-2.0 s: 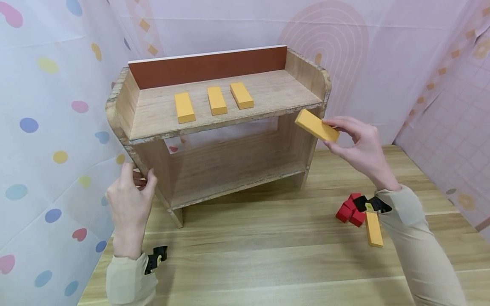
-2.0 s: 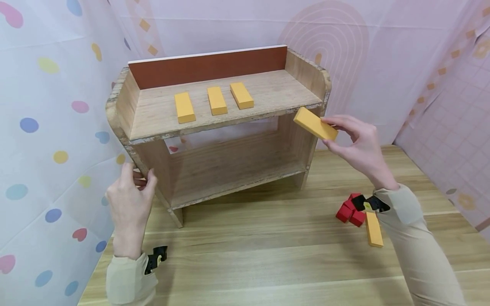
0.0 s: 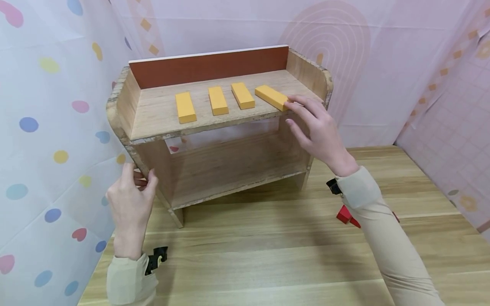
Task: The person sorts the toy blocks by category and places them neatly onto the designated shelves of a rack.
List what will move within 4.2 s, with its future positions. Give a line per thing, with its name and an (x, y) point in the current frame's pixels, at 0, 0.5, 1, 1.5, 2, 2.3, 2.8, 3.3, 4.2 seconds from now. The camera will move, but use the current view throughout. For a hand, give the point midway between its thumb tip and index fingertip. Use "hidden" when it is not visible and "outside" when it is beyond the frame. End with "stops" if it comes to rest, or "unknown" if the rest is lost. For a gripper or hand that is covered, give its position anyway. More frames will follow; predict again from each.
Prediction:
yellow rectangular block: (273, 98) (267, 95) (264, 93) stops
right hand: (274, 112) (265, 113) (257, 111) (258, 111) (282, 128) (300, 143) (333, 168) (350, 193) (356, 218)

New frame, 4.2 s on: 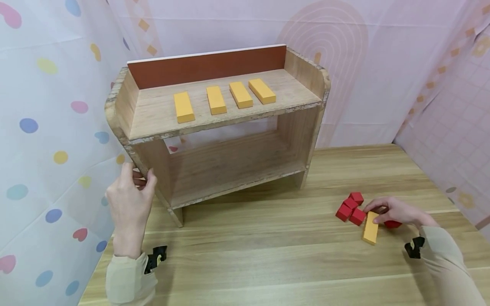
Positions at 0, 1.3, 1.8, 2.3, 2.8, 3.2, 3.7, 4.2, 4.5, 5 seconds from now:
yellow rectangular block: (371, 228) (371, 221) (367, 208) (356, 189) (350, 170) (346, 162) (344, 144) (337, 121) (332, 107) (317, 99)
right hand: (355, 216) (364, 215) (362, 205) (352, 188) (347, 173) (343, 164) (340, 148) (335, 126) (328, 112) (312, 102)

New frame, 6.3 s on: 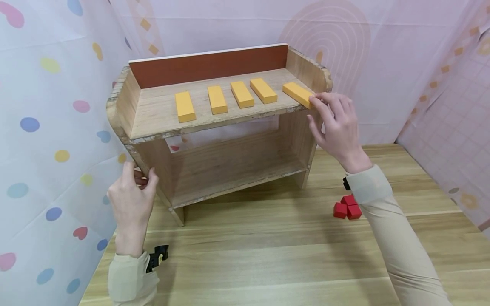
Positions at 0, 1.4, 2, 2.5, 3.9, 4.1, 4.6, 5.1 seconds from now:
yellow rectangular block: (300, 94) (290, 87) stops
red cube: (340, 210) (340, 210) (340, 210) (340, 210) (338, 208) (333, 204) (318, 195) (291, 185)
right hand: (298, 106) (289, 116) (311, 154) (319, 184) (324, 207) (321, 203) (306, 194) (279, 187)

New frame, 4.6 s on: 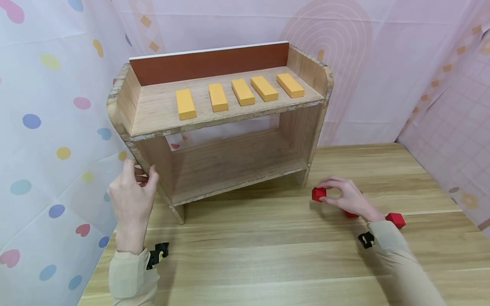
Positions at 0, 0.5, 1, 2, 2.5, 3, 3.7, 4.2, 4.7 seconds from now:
red cube: (318, 194) (292, 183) (258, 178) (205, 180) stops
right hand: (307, 193) (280, 185) (246, 180) (193, 182) (195, 180) (234, 172) (267, 168) (294, 168) (324, 184)

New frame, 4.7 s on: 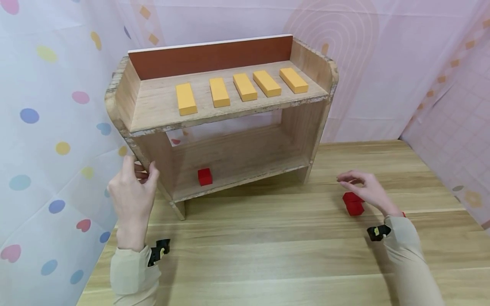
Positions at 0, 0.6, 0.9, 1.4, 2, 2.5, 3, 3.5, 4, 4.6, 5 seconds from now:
red cube: (349, 198) (349, 198) (349, 197) (348, 196) (347, 192) (340, 186) (335, 182) (314, 175) (288, 169) (257, 171) (238, 172)
right hand: (326, 181) (338, 193) (338, 195) (338, 195) (334, 190) (328, 185) (322, 182) (303, 175) (275, 170) (244, 172) (226, 174)

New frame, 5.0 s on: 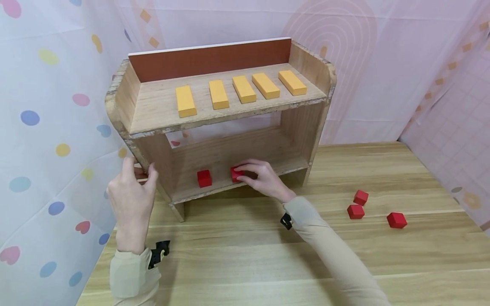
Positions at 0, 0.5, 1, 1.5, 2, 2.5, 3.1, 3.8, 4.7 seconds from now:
red cube: (237, 173) (231, 175) (228, 172) stops
right hand: (225, 175) (221, 176) (222, 179) (220, 180) (248, 174) (285, 174) (326, 180) (344, 194) (343, 190)

